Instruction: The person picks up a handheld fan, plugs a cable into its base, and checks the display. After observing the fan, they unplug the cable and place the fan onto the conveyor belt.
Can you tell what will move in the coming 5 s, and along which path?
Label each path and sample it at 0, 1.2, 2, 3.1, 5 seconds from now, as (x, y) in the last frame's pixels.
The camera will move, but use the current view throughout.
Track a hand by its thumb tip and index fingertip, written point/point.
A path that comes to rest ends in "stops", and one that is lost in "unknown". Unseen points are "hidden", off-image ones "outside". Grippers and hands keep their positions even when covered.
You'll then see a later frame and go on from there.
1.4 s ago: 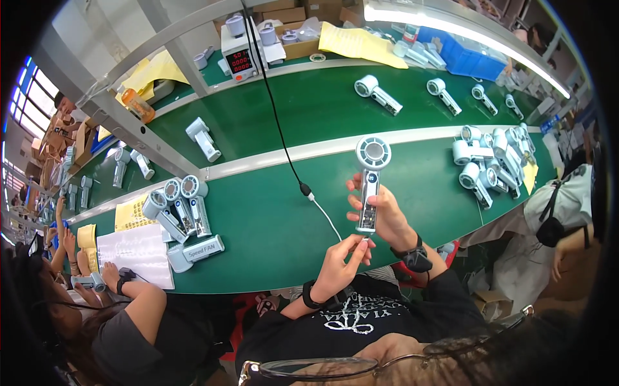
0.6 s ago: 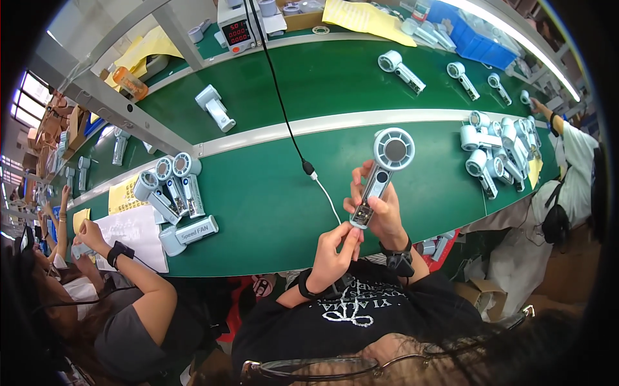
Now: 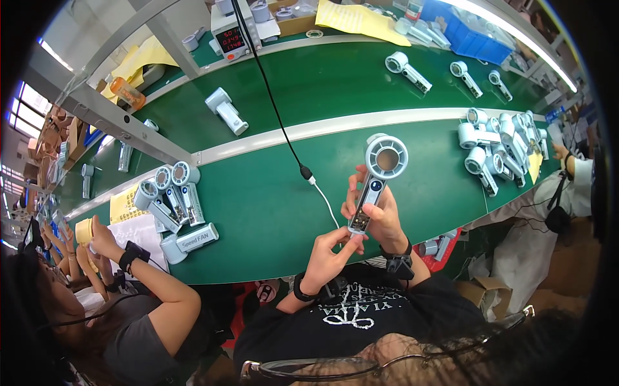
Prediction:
light blue handheld fan: (377, 179) (360, 179) (352, 75) (438, 70) (438, 70)
light blue handheld fan: (226, 110) (226, 110) (226, 110) (369, 148) (363, 171)
left hand: (358, 238)/(363, 238) (354, 236)/(352, 232) (320, 233)/(321, 230) (347, 226)/(353, 231) (347, 230)/(349, 233)
right hand: (366, 207)/(357, 166) (350, 196)/(348, 170) (332, 74)/(347, 56) (372, 174)/(356, 151) (344, 208)/(351, 173)

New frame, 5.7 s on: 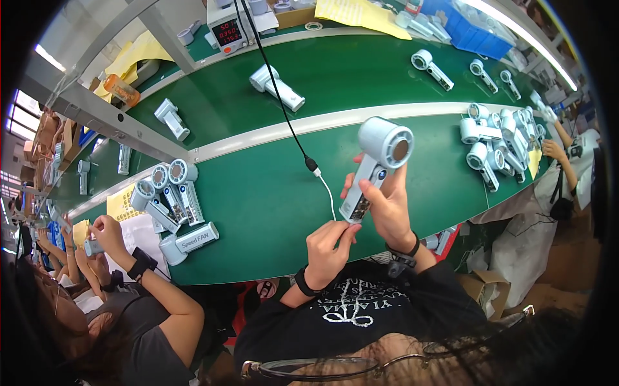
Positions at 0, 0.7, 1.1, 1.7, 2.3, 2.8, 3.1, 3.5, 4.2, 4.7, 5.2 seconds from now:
light blue handheld fan: (375, 166) (448, 64) stops
light blue handheld fan: (277, 88) (277, 88) (280, 94) (363, 178) (363, 179) (358, 175) (360, 173) (361, 172) (359, 168) (419, 121) (360, 53)
left hand: (351, 227)/(350, 228) (338, 221)/(338, 221) (335, 222)/(335, 224) (358, 225)/(360, 227) (353, 227)/(355, 227) (350, 224)/(350, 228) (345, 224)/(345, 231) (343, 223)/(343, 229) (351, 224)/(350, 227) (341, 230)/(341, 229) (334, 223)/(334, 222)
right hand: (367, 173)/(389, 134) (307, 84)/(313, 64) (303, 110)/(305, 87) (371, 185)/(351, 147) (373, 189)/(352, 151) (366, 190)/(350, 152) (352, 197)/(352, 150) (348, 197)/(355, 150) (344, 196)/(347, 156) (403, 126)/(401, 109) (361, 66)/(372, 57)

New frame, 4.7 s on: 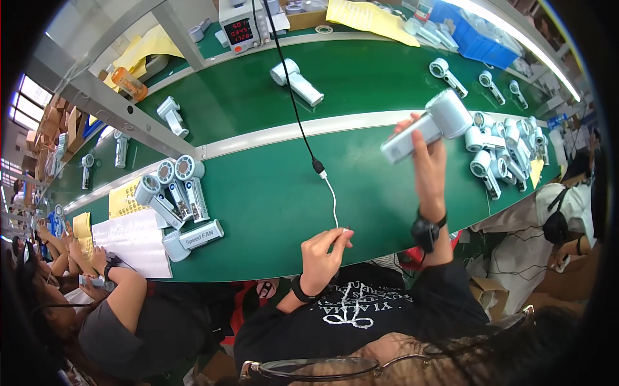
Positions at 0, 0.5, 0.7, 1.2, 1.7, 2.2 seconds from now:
light blue handheld fan: (428, 126) (370, 59) (361, 64) (377, 73) stops
light blue handheld fan: (296, 82) (296, 82) (296, 82) (308, 74) (390, 188) (383, 190)
left hand: (346, 231)/(346, 231) (340, 225)/(339, 223) (337, 224)/(335, 223) (338, 224)/(337, 224) (359, 233)/(358, 235) (364, 235)/(362, 238)
right hand: (411, 131)/(409, 115) (369, 71)/(380, 63) (344, 69)/(355, 55) (328, 103)/(335, 84) (375, 204)/(355, 164) (381, 200)/(353, 166)

